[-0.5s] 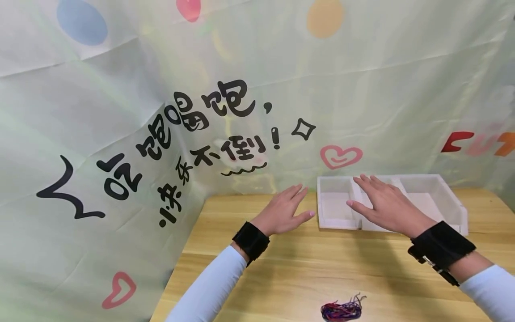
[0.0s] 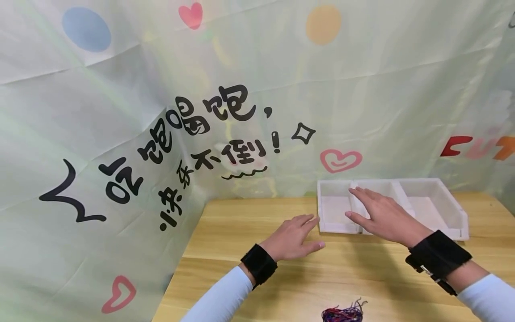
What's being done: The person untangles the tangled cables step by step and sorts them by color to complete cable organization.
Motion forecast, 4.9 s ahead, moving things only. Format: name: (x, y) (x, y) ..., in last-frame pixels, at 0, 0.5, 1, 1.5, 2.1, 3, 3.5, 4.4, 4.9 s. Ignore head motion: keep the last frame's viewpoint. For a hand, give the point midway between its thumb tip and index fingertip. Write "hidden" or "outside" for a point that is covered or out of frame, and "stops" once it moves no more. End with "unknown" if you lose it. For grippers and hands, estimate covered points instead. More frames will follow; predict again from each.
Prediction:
tangled bundle of colored wires: (343, 314) (343, 314) (343, 314) (343, 303) (336, 270) (326, 235) (319, 230) (327, 236) (321, 234)
left hand: (327, 232) (337, 260) (345, 308) (343, 308) (343, 273) (330, 229) (338, 229) (335, 242) (331, 242)
right hand: (354, 203) (352, 209) (349, 216) (346, 228) (340, 242) (332, 253) (328, 250) (338, 235) (357, 226)

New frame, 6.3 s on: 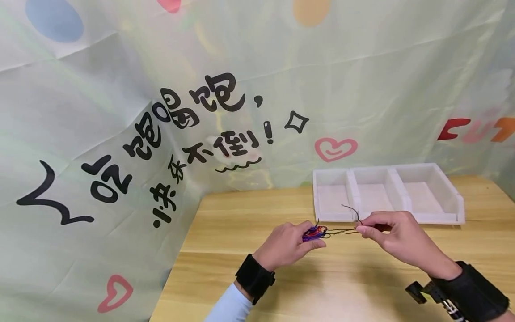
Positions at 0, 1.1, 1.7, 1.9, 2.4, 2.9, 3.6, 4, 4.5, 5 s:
tangled bundle of colored wires: (314, 233) (287, 226) (288, 231) (287, 232) (289, 235) (295, 238) (298, 240) (301, 238) (305, 236) (307, 236)
thin black wire: (351, 224) (370, 188) (334, 195) (325, 200) (320, 205) (333, 202) stops
left hand: (323, 245) (297, 234) (298, 239) (298, 240) (299, 242) (307, 246) (311, 246) (314, 246) (317, 243) (322, 242)
right hand: (362, 233) (394, 192) (353, 195) (347, 200) (345, 208) (348, 204) (350, 192) (343, 204) (335, 218) (322, 235)

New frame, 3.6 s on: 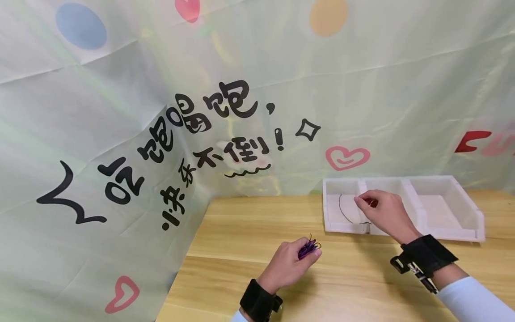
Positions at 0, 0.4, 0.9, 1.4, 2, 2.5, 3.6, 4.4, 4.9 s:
tangled bundle of colored wires: (307, 249) (311, 247) (315, 245) (317, 246) (315, 242) (291, 239) (300, 243) (298, 245) (302, 246)
thin black wire: hidden hidden hidden hidden (334, 237) (379, 209) (355, 201) (349, 210) (340, 213)
left hand: (321, 256) (324, 256) (328, 253) (332, 253) (327, 249) (301, 248) (309, 253) stops
right hand: (362, 202) (355, 213) (347, 228) (333, 245) (349, 232) (403, 208) (380, 197) (367, 199) (367, 202)

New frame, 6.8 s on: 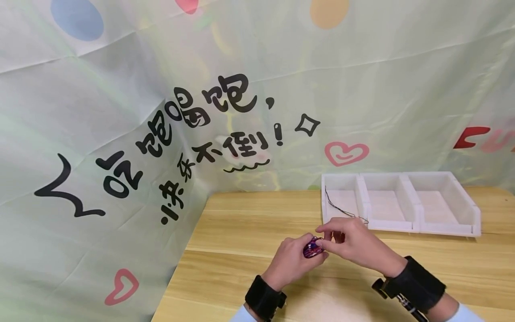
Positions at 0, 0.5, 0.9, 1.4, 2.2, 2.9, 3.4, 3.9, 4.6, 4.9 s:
tangled bundle of colored wires: (312, 249) (316, 250) (314, 247) (321, 248) (326, 254) (288, 243) (298, 246) (298, 248) (292, 249) (291, 252)
thin blue wire: hidden hidden (331, 239) (341, 240) (348, 248) (422, 215) (425, 198) (431, 187) (407, 186) (399, 184)
left hand: (328, 255) (331, 260) (321, 257) (335, 255) (339, 261) (304, 246) (308, 252) (308, 251) (301, 253) (300, 254)
right hand: (322, 241) (323, 249) (339, 242) (353, 241) (352, 249) (421, 225) (440, 215) (460, 204) (438, 199) (422, 194)

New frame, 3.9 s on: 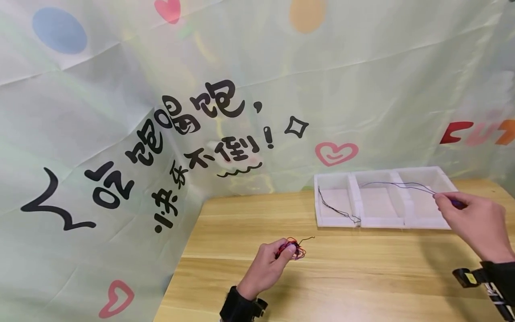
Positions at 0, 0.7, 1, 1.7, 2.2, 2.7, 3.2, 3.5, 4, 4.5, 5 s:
tangled bundle of colored wires: (291, 250) (284, 251) (283, 253) (287, 256) (290, 257) (295, 253) (301, 251) (303, 251) (306, 251) (307, 251) (311, 254)
thin blue wire: (402, 185) (382, 185) (375, 183) (376, 204) stops
left hand: (300, 252) (294, 255) (292, 256) (299, 259) (308, 265) (311, 258) (316, 255) (318, 255) (321, 256) (323, 257) (327, 260)
right hand: (446, 198) (426, 195) (410, 190) (401, 191) (395, 199) (390, 204) (379, 210) (371, 214) (352, 224) (339, 237) (319, 254)

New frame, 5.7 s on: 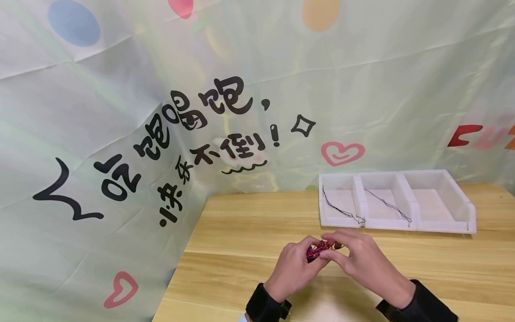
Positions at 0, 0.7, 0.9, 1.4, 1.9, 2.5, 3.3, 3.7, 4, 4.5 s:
tangled bundle of colored wires: (321, 250) (316, 254) (317, 255) (294, 245) (295, 246) (293, 247) (292, 249) (290, 251) (291, 251) (298, 250)
thin red wire: hidden (331, 247) (338, 252) (411, 210) (426, 189) (436, 186) (442, 198) (426, 202) stops
left hand: (332, 254) (331, 259) (328, 260) (309, 250) (311, 251) (309, 252) (307, 253) (306, 254) (307, 255) (313, 253)
right hand: (326, 250) (336, 257) (349, 260) (432, 233) (450, 218) (469, 213) (471, 210) (462, 202) (446, 200) (408, 210)

